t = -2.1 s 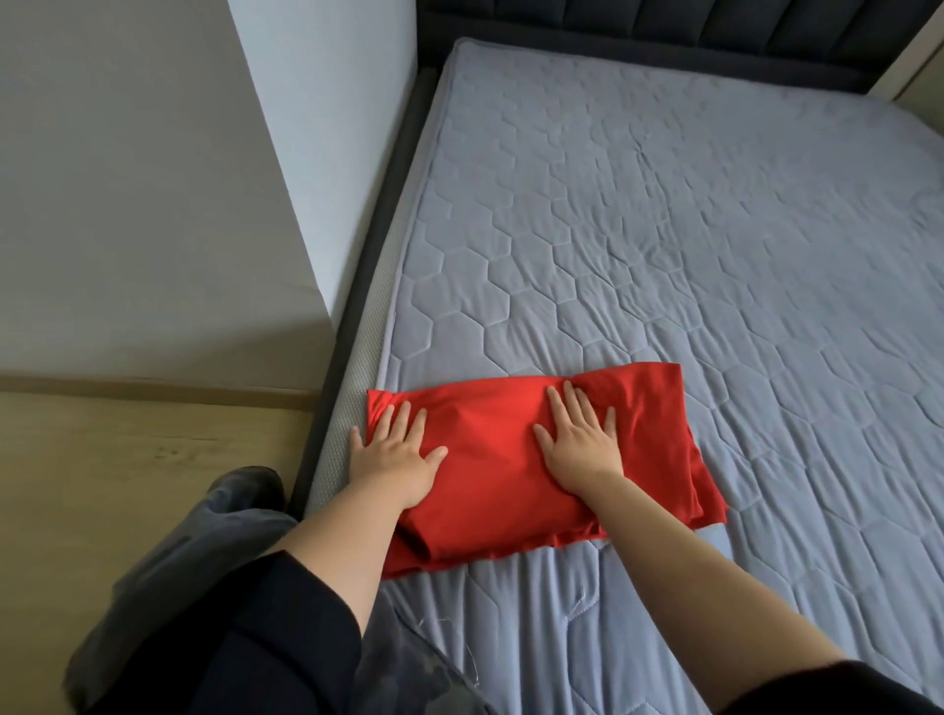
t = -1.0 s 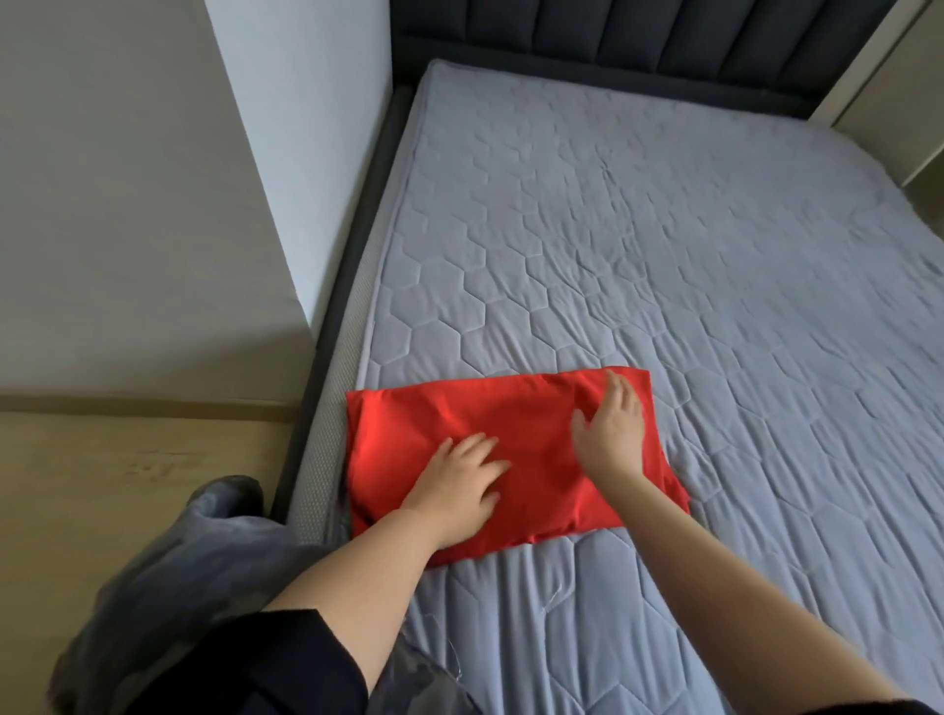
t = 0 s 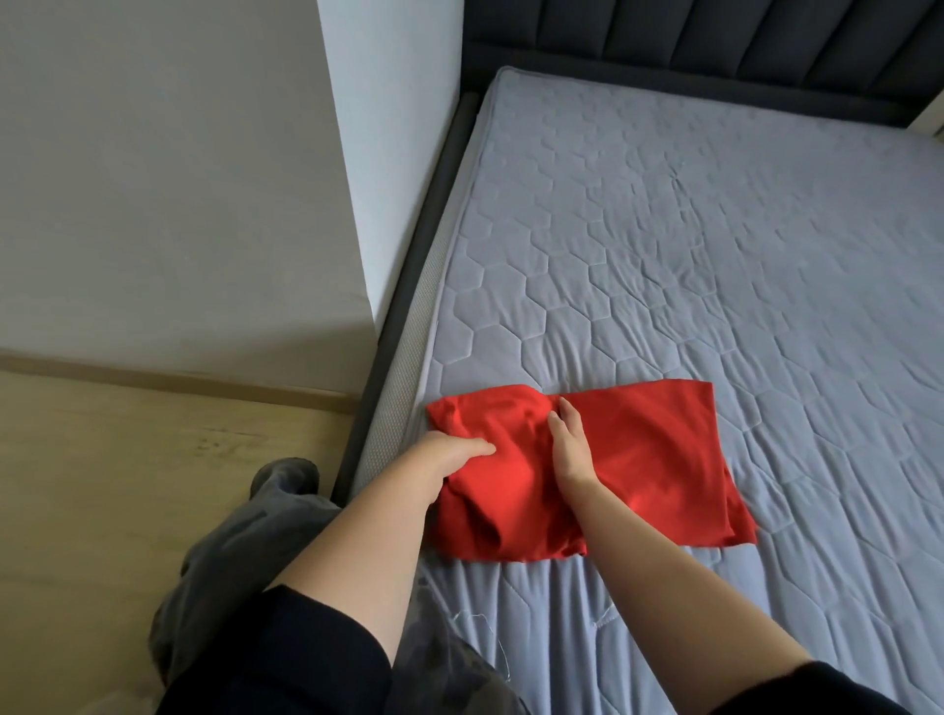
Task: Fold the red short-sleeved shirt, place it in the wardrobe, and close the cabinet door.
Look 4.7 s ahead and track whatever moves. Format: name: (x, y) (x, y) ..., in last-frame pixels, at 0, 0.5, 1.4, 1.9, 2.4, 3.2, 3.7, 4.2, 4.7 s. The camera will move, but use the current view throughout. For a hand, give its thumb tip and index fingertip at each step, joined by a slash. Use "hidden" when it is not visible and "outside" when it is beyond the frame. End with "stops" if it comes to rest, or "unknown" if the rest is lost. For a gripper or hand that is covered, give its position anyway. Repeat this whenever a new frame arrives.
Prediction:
red short-sleeved shirt: (590, 466) (501, 414) (525, 442) (525, 448) (532, 448) (521, 413) (290, 369) outside outside
left hand: (497, 449)/(479, 446) (439, 341)/(456, 340) (533, 473)/(521, 416) (532, 458)/(527, 408) (538, 463)/(531, 408) (512, 431)/(520, 345) (240, 348)/(208, 294) outside outside
right hand: (551, 414)/(559, 399) (463, 359)/(436, 375) (593, 441)/(601, 409) (560, 409)/(575, 382) (559, 419)/(560, 429) (537, 405)/(545, 378) (257, 289)/(231, 258) outside outside

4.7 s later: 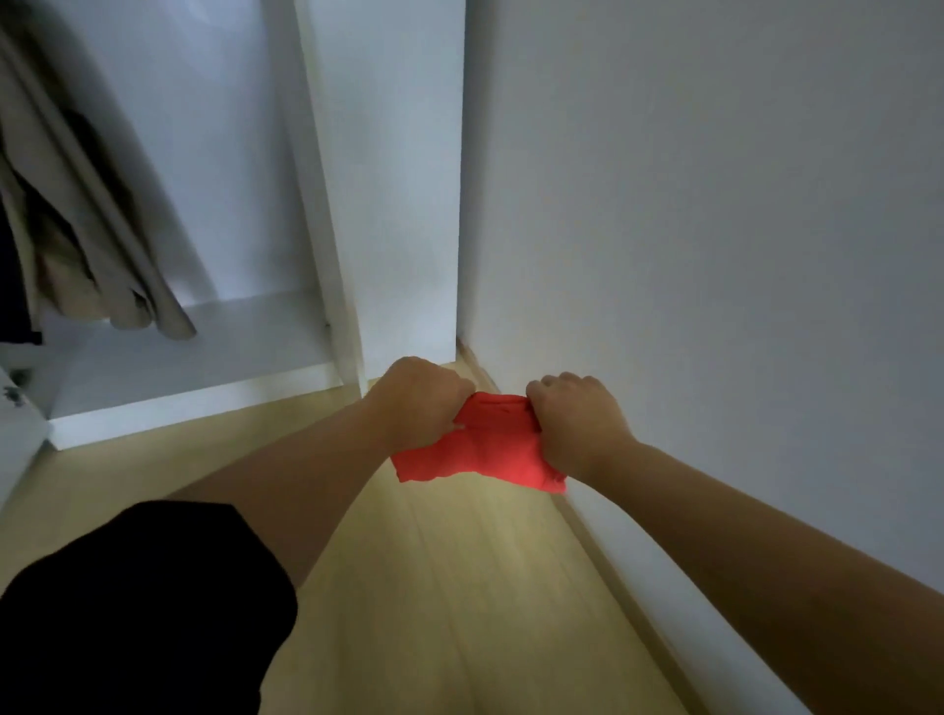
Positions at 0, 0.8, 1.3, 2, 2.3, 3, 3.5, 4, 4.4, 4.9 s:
red short-sleeved shirt: (490, 442) outside outside outside outside outside stops
white wardrobe door: (325, 199) (325, 199) (325, 199) (325, 199) (325, 199) (325, 199) outside outside outside outside
left hand: (467, 413)/(453, 401) outside outside outside outside outside outside outside outside outside
right hand: (554, 422)/(538, 413) outside outside outside outside outside outside outside outside outside

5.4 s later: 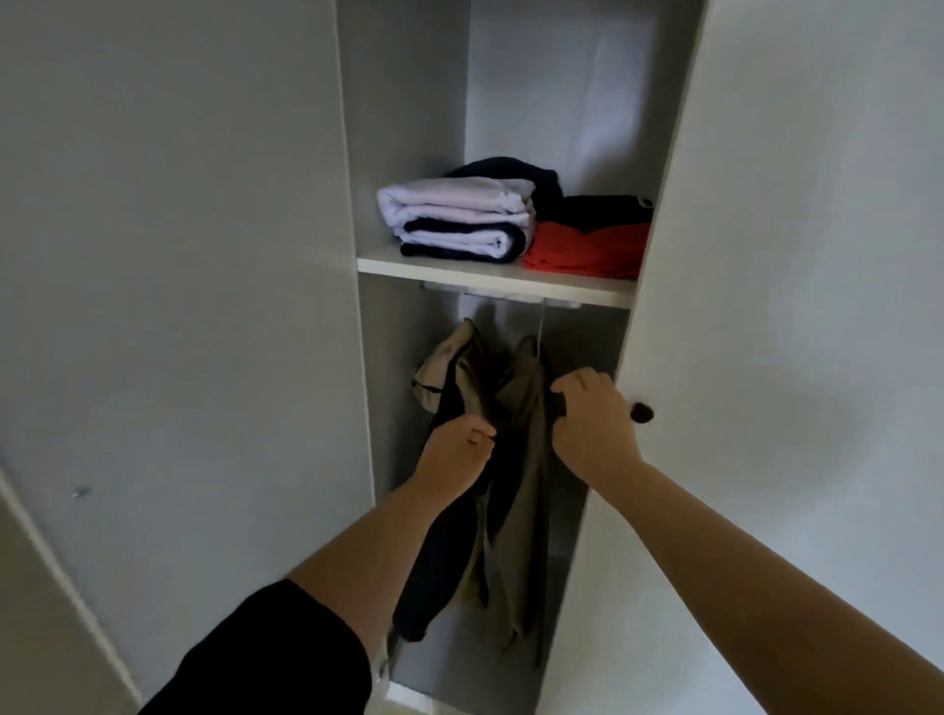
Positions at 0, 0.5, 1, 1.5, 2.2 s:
white wardrobe door: (184, 324) (157, 329) (202, 366) (429, 357) (463, 300)
left hand: (484, 441)/(496, 441) outside/(14, 475) (63, 466)/(91, 522) (496, 483)/(481, 485) (593, 383)/(580, 386)
right hand: (563, 417)/(552, 387) (162, 399)/(164, 382) (154, 420)/(140, 412) (540, 411)/(499, 419) (632, 403)/(627, 390)

